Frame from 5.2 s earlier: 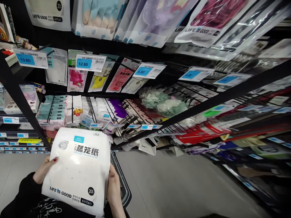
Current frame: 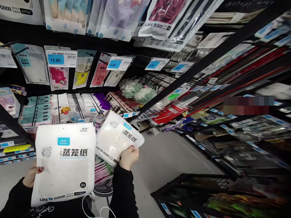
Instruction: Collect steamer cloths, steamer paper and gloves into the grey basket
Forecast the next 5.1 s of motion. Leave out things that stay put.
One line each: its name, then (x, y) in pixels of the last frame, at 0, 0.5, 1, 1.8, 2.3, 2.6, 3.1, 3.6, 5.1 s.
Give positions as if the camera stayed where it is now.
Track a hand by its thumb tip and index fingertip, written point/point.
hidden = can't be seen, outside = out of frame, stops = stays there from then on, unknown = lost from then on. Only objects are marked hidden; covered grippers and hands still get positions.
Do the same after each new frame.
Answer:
stack of white steamer paper packs: (65, 163) (70, 165) (70, 163) (70, 162) (58, 164) (50, 165) (53, 165) (69, 162) (70, 169)
white steamer paper pack: (65, 165) (70, 166) (70, 164) (71, 162) (95, 158) (83, 166) (83, 155) (74, 163) hidden
left hand: (45, 168)/(50, 151) (48, 171)/(54, 153) (48, 167)/(53, 156) (47, 158)/(49, 149) (46, 158)/(47, 149) (46, 158)/(46, 150) (47, 158)/(51, 150) (45, 160)/(48, 152) (48, 167)/(50, 149)

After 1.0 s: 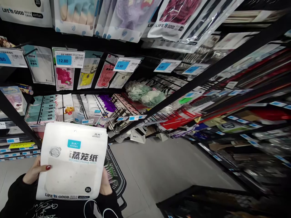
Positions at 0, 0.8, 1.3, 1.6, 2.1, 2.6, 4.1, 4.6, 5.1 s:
stack of white steamer paper packs: (73, 162) (73, 162) (61, 163) (53, 163) (56, 163) (72, 162) (72, 169) (73, 168) (70, 165)
white steamer paper pack: (73, 163) (74, 162) (98, 159) (86, 167) (86, 155) (76, 163) hidden hidden hidden
left hand: (52, 164)/(56, 154) (50, 155)/(52, 147) (49, 156)/(50, 147) (49, 156)/(50, 148) (51, 156)/(54, 148) (48, 158)/(52, 150) (51, 164)/(53, 147) (48, 166)/(54, 149) (47, 162)/(52, 148)

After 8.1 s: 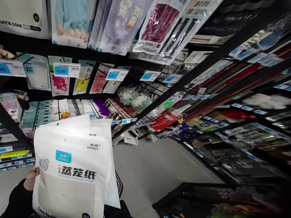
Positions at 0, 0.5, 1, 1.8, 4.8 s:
stack of white steamer paper packs: (72, 173) (73, 170) (70, 169) (75, 169) (66, 164)
left hand: (40, 167)/(37, 170) (45, 163)/(42, 166) (44, 161)/(46, 152) (46, 160)/(49, 152) (40, 159)/(43, 153)

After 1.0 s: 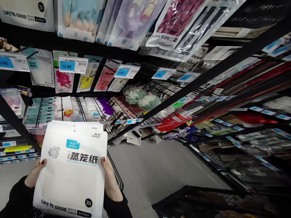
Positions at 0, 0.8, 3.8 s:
stack of white steamer paper packs: (72, 170) (77, 169) (68, 163)
right hand: (101, 156)/(92, 147) (116, 155)/(110, 156) unknown

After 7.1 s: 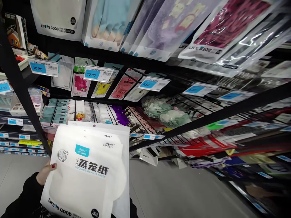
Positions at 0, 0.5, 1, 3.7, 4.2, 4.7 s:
stack of white steamer paper packs: (83, 173) (77, 172) (79, 174) (83, 178) (81, 176) (78, 175)
left hand: (56, 164)/(61, 152) (56, 161)/(60, 153) (54, 160)/(61, 156) (53, 170)/(56, 157) (50, 171)/(54, 158) (48, 171)/(52, 161)

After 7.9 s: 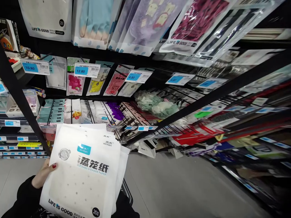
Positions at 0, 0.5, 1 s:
left hand: (57, 162)/(58, 161) (58, 162)/(64, 155) (56, 158)/(61, 159)

